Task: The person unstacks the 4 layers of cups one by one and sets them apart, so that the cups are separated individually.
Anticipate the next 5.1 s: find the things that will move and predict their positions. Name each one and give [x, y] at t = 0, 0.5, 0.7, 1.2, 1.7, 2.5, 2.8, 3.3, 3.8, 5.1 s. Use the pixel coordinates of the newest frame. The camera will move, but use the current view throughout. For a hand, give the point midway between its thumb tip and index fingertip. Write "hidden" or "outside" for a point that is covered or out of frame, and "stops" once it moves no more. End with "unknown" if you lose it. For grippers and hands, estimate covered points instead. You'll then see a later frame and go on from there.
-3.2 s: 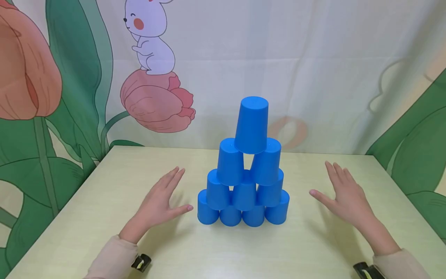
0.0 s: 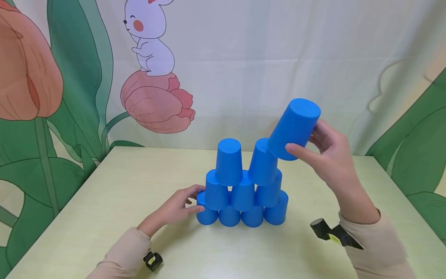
blue plastic cup: [294, 129] [312, 136] [314, 141] [314, 149] [306, 160] [300, 171] [298, 174] [297, 180] [290, 185] [290, 185]
right hand: [287, 130] [304, 136] [307, 140] [309, 146] [303, 158] [297, 168] [296, 170] [296, 175] [304, 158] [265, 155]

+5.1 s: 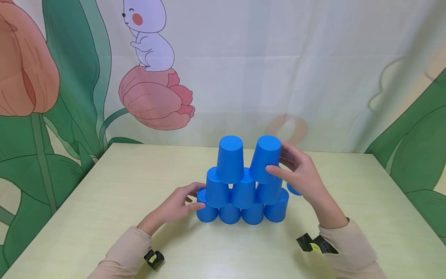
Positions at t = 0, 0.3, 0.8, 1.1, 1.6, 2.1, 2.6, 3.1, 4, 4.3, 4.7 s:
blue plastic cup: [266, 159] [266, 158] [280, 159] [293, 160] [312, 162] [332, 165] [334, 170] [330, 172] [323, 180] stops
right hand: [266, 153] [265, 153] [280, 153] [290, 155] [309, 155] [326, 160] [328, 162] [326, 165] [319, 172] [317, 174] [316, 175]

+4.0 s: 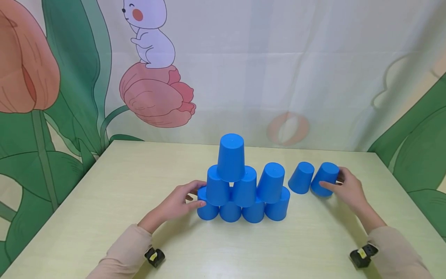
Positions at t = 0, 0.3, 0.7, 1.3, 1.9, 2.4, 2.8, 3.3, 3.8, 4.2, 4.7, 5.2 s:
right hand: [320, 171] [319, 173] [318, 174] [324, 172] [328, 167] [318, 164] [305, 164] [289, 163] [270, 157] [253, 150] [238, 145] [231, 147]

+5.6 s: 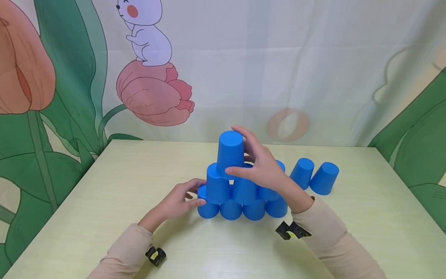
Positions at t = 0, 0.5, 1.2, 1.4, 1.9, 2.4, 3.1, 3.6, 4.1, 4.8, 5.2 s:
blue plastic cup: [231, 155] [235, 154] [256, 155] [264, 157] [283, 159] [303, 163] [330, 162] [346, 160] [357, 160] [361, 166] [358, 169]
right hand: [229, 147] [234, 146] [255, 147] [262, 148] [279, 150] [297, 155] [321, 153] [335, 152] [346, 150] [350, 156] [349, 158]

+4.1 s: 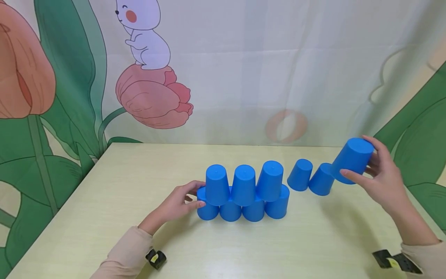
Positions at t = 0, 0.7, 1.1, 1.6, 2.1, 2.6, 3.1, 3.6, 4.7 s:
blue plastic cup: [352, 160] [353, 165] [352, 169] [347, 175] [343, 181] [344, 184] [347, 183] stops
right hand: [343, 151] [348, 156] [347, 158] [341, 163] [338, 170] [339, 172] [348, 162] [337, 162] [306, 171]

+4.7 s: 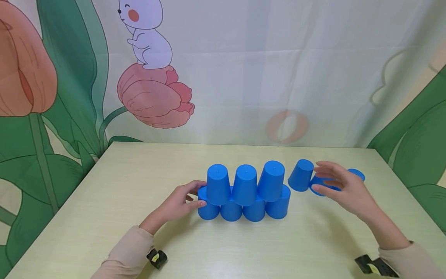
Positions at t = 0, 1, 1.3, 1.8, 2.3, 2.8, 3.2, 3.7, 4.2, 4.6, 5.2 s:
blue plastic cup: [271, 181] [271, 181] [271, 181] [271, 181] [274, 181] [283, 180] [290, 182] [304, 183] [316, 185] [326, 186] [341, 191]
right hand: [307, 172] [279, 174] [274, 173] [268, 173] [271, 173] [278, 176] [285, 177] [297, 178] [309, 178] [319, 179] [333, 182]

